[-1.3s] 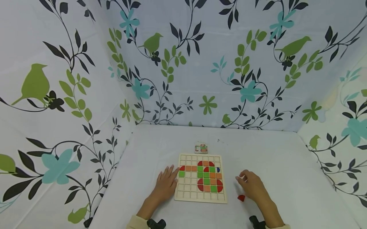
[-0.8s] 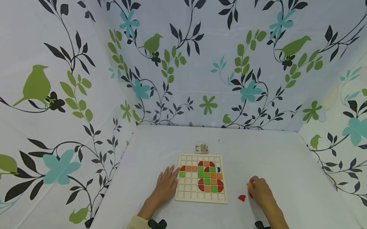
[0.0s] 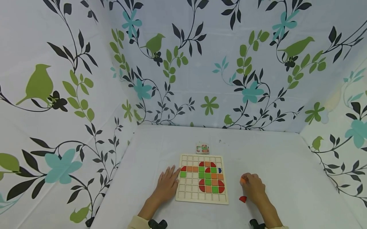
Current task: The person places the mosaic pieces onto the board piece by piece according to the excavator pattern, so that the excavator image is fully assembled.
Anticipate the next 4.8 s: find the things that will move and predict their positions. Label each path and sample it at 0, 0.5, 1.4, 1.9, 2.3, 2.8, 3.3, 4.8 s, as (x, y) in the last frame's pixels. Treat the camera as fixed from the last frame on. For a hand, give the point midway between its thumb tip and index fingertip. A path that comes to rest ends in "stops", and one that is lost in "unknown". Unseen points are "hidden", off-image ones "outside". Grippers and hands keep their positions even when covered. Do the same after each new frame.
orange square tile: (243, 181) (228, 172) (183, 178) (183, 180) stops
red quarter-circle tile: (243, 199) (243, 199) (243, 199) (243, 199) (243, 199) (243, 199) (243, 199) (221, 180)
right hand: (238, 180) (223, 172) (178, 180) (179, 182) (200, 182) (236, 199) (236, 198) (215, 180)

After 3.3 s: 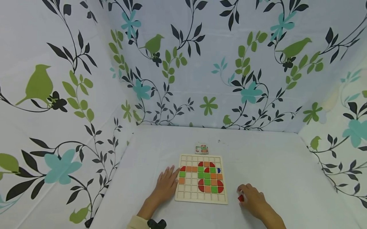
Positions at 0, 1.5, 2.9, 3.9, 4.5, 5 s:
red quarter-circle tile: (241, 198) (220, 179) (181, 187) stops
right hand: (235, 198) (214, 180) (178, 188) (204, 182) (244, 193) (242, 192)

